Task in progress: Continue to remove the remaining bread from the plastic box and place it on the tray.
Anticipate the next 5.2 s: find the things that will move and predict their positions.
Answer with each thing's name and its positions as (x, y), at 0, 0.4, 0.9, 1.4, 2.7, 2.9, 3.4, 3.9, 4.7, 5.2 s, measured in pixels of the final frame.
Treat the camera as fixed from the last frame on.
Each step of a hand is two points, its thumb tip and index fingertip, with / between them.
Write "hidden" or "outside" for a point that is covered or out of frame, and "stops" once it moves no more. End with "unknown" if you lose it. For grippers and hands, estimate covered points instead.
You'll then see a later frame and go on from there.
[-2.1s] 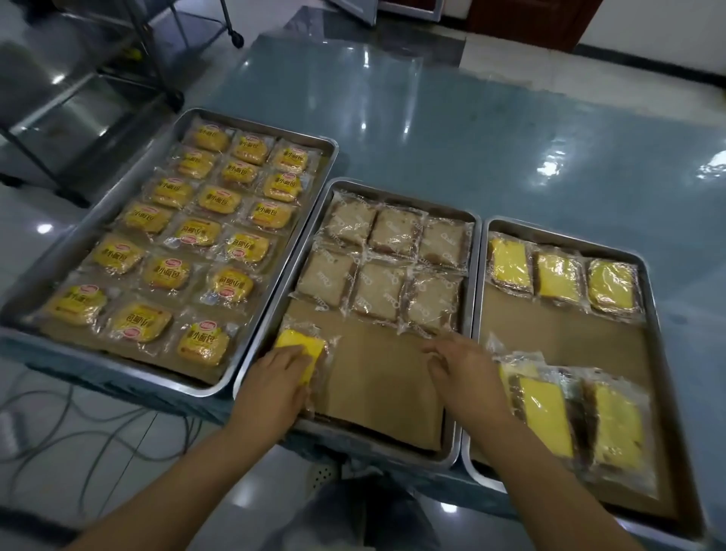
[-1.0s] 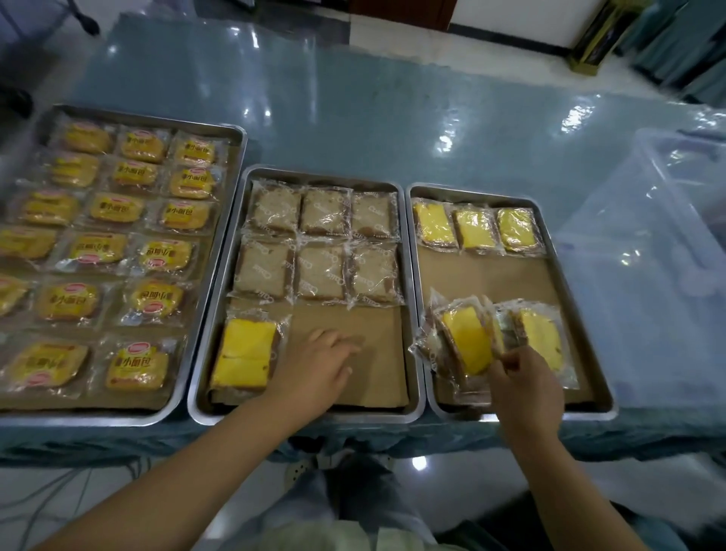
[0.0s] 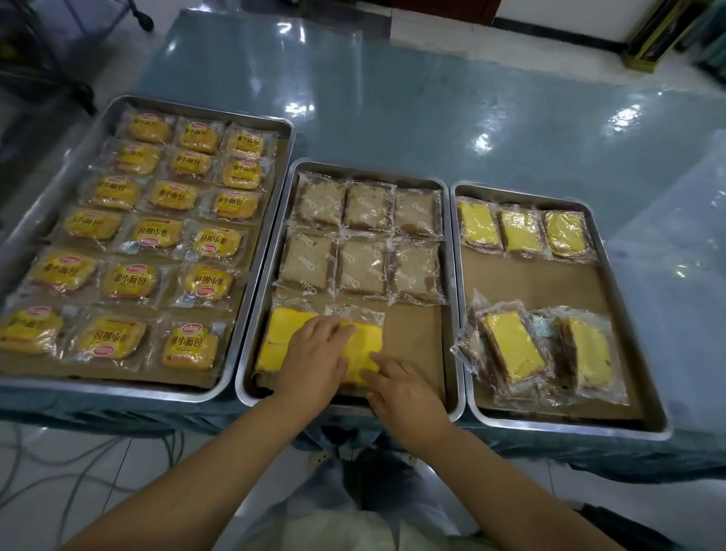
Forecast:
wrapped yellow bread slice: (358, 352) (364, 355) (366, 355) (366, 355) (359, 358) (359, 358) (431, 284) (510, 251) (543, 283) (541, 284)
wrapped yellow bread slice: (514, 345) (516, 337) (513, 337) (508, 352) (438, 329) (474, 304) (511, 260) (511, 278) (493, 281) (487, 280)
left hand: (342, 362)/(351, 327) (367, 367)/(375, 324) (368, 368)/(375, 324) (369, 367)/(376, 323) (363, 335)/(360, 300) (367, 322)/(363, 316) (428, 260)/(427, 253) (511, 215)/(506, 212) (494, 303)/(500, 276) (494, 310)/(484, 301)
right hand: (369, 388)/(361, 371) (472, 352)/(468, 340) (505, 345)/(532, 341) (519, 342)/(532, 354) (455, 318)/(464, 307) (494, 298)/(509, 287) (533, 256)/(538, 248) (530, 253)/(532, 256) (551, 286)/(553, 287) (551, 292)/(552, 281)

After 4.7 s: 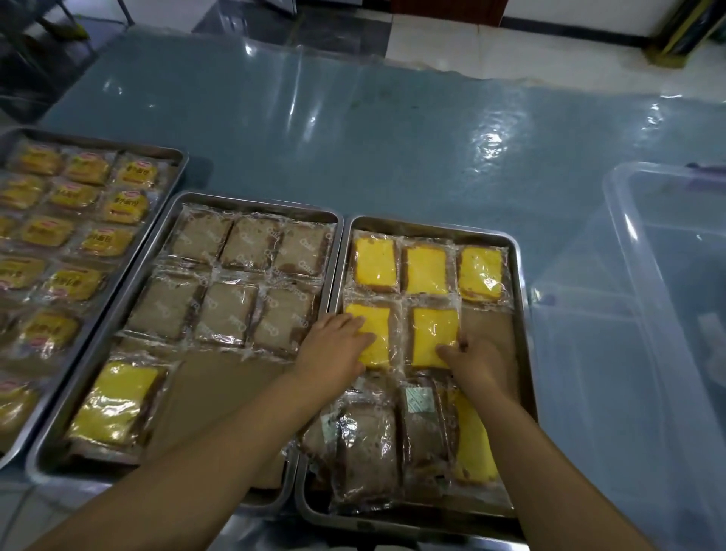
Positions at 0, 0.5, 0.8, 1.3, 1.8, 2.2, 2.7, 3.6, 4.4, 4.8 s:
wrapped yellow bread slice: (115, 402) (115, 402) (115, 402) (115, 402) (115, 402) (115, 402) (128, 401) (37, 362) (285, 366) (498, 345)
wrapped brown bread slice: (326, 429) (318, 430) (316, 437) (210, 410) (255, 422) (256, 424) (252, 419) stops
wrapped brown bread slice: (366, 450) (366, 450) (366, 450) (363, 455) (354, 453) (335, 422) (202, 401) (167, 415) (185, 411) (185, 411)
left hand: (364, 362)/(377, 329) (341, 378)/(328, 367) (325, 406)/(309, 406) (219, 401)/(194, 414) (242, 455)/(270, 414) (252, 468)/(272, 402) (101, 401)/(123, 343) (18, 346)/(8, 337) (269, 318)/(259, 305) (451, 410)/(462, 373)
right hand: (437, 342)/(442, 343) (426, 353)/(430, 340) (374, 411)/(367, 381) (373, 409)/(374, 392) (374, 413)/(372, 411) (356, 380)/(347, 386) (233, 357)/(227, 364) (187, 392)/(186, 374) (309, 379)/(313, 365) (527, 370)/(533, 364)

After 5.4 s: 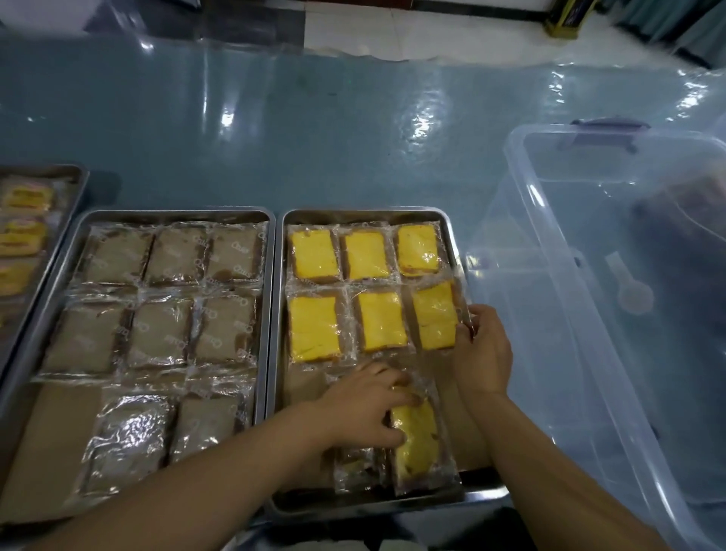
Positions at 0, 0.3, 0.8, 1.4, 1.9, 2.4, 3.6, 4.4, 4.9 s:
wrapped brown bread slice: (354, 460) (354, 460) (354, 460) (354, 460) (354, 460) (340, 449) (243, 410) (1, 472) (43, 449)
wrapped yellow bread slice: (416, 435) (416, 435) (416, 435) (412, 427) (442, 412) (450, 410) stops
wrapped yellow bread slice: hidden (385, 436) (385, 436) (385, 436) (385, 436) (385, 426) (340, 452) (318, 455) (318, 455)
left hand: (404, 432)/(422, 392) (395, 363)/(401, 328) (381, 364)/(385, 341) (392, 410)/(390, 368) (371, 427)/(382, 394) (334, 407)/(340, 377) (233, 371)/(226, 374) outside (65, 490)/(63, 431)
right hand: (464, 324)/(461, 314) (452, 339)/(461, 308) (431, 350)/(432, 321) (387, 441)/(424, 390) (428, 421)/(457, 397) (369, 460)/(396, 407) (336, 397)/(334, 397) (145, 434)/(128, 440) (109, 500)/(92, 454)

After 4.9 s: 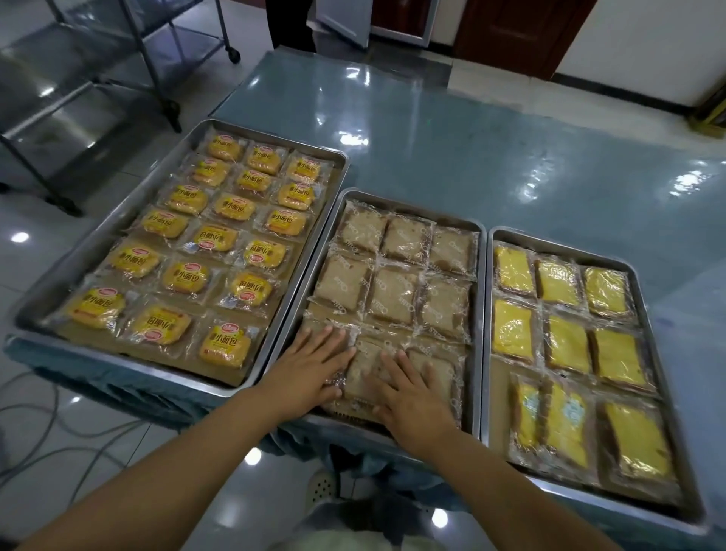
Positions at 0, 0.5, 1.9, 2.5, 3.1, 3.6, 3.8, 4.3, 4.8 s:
wrapped yellow bread slice: (566, 424) (566, 424) (582, 417) (606, 421) (626, 431) (578, 428) stops
wrapped yellow bread slice: (526, 415) (526, 415) (541, 411) (565, 418) (547, 420) (525, 410) (519, 407) stops
left hand: (340, 386)/(355, 342) (350, 381)/(375, 340) (552, 416)/(548, 396) (576, 411)/(565, 390) (564, 431)/(569, 397) (542, 447)/(556, 411) (576, 449)/(586, 401) (593, 468)/(608, 415) (591, 399)/(595, 352)
right hand: (374, 404)/(364, 367) (391, 410)/(378, 373) (554, 430)/(584, 413) (593, 437)/(607, 410) (630, 422)/(636, 404) (607, 436)/(613, 416) (620, 438)/(628, 407) (634, 470)/(629, 427) (608, 380)/(613, 351)

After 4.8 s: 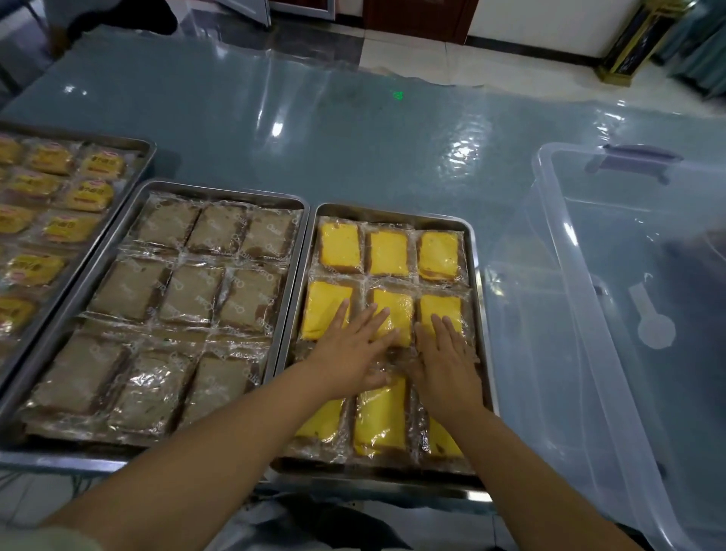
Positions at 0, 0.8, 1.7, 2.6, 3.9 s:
left hand: (392, 375)/(400, 322) (381, 302)/(372, 261) (188, 326)/(197, 295) (127, 387)/(155, 337) (67, 364)/(80, 317)
right hand: (408, 352)/(417, 319) (408, 346)/(418, 317) (337, 347)/(354, 312) (168, 418)/(184, 372) (166, 346)/(169, 307)

